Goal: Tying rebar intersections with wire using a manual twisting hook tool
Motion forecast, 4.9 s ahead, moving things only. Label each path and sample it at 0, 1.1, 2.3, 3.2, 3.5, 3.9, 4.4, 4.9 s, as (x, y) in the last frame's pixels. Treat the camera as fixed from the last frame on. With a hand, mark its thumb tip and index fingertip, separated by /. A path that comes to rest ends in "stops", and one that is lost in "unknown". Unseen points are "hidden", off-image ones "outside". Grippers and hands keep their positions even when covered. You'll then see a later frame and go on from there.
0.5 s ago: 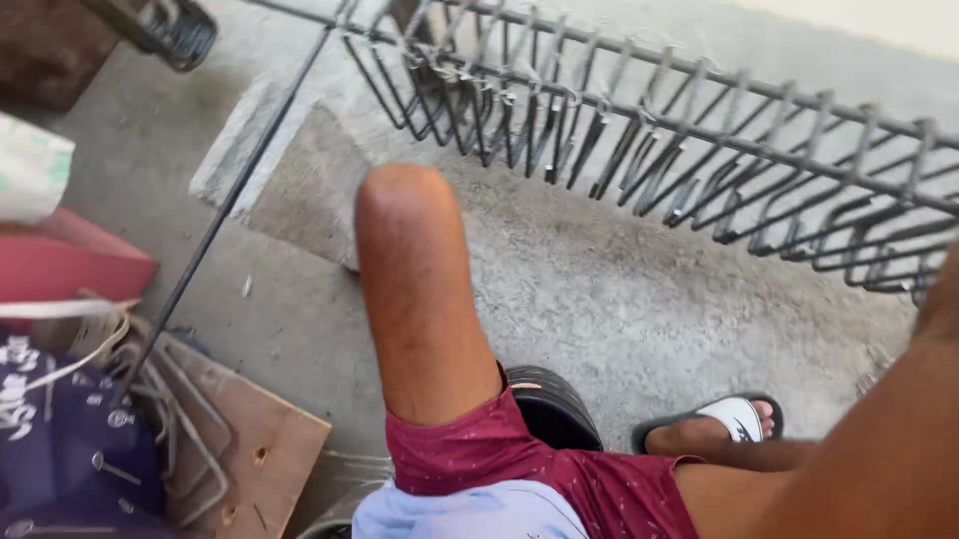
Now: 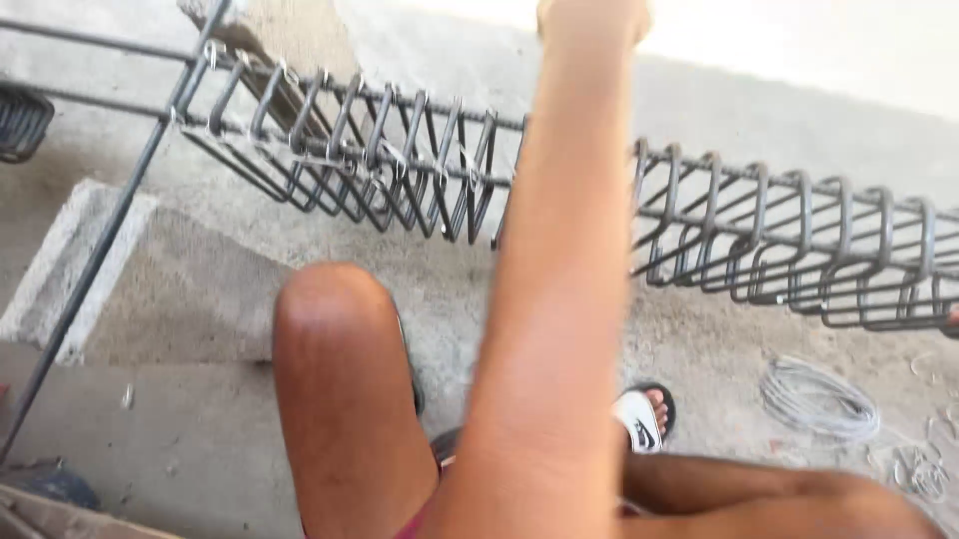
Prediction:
metal wire-twisting hook tool: hidden (657, 264) (634, 249) (609, 278) (616, 287) (618, 270) (612, 244) (591, 251)
short silver tie wire: hidden (565, 158) (565, 158) (554, 169) (556, 177) (557, 167) (550, 137) (557, 151)
left hand: (625, 59)/(615, 60) (563, 136)/(556, 127) (518, 127)/(510, 127) (558, 149)/(546, 167) (550, 158)/(545, 173) (560, 139)/(547, 159) (523, 123)/(518, 121) (532, 132)/(518, 144)
right hand: (932, 265)/(955, 216) (643, 378)/(677, 350) (662, 360)/(671, 309) (635, 396)/(648, 314) (652, 388)/(649, 307) (646, 384)/(653, 293) (647, 366)/(649, 268) (623, 371)/(626, 278)

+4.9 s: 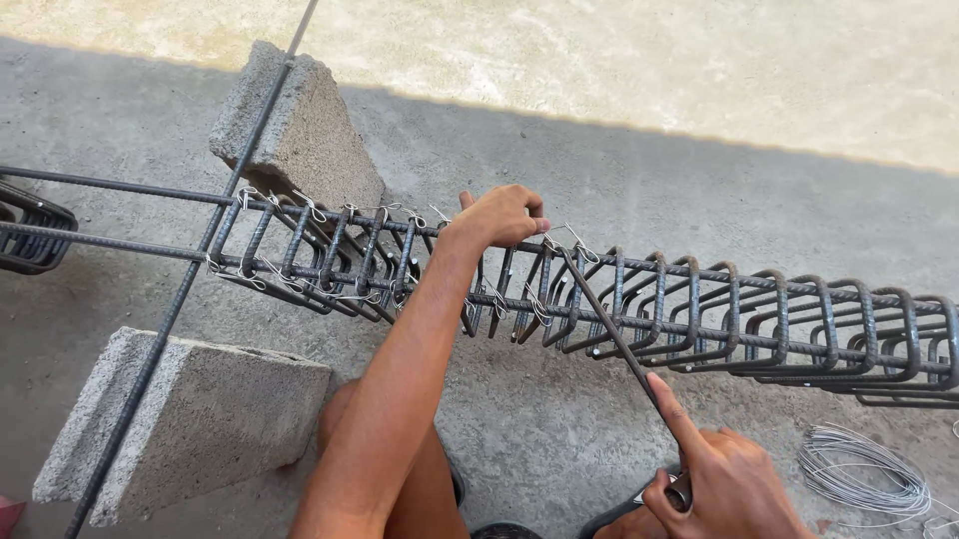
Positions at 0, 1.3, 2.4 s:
metal wire-twisting hook tool: (619, 343) (683, 330) (684, 325)
left hand: (549, 219)/(534, 229) (521, 336)/(558, 241) (538, 335)/(550, 248)
right hand: (664, 475)/(658, 371) (716, 458)/(717, 358) (718, 447)/(715, 350)

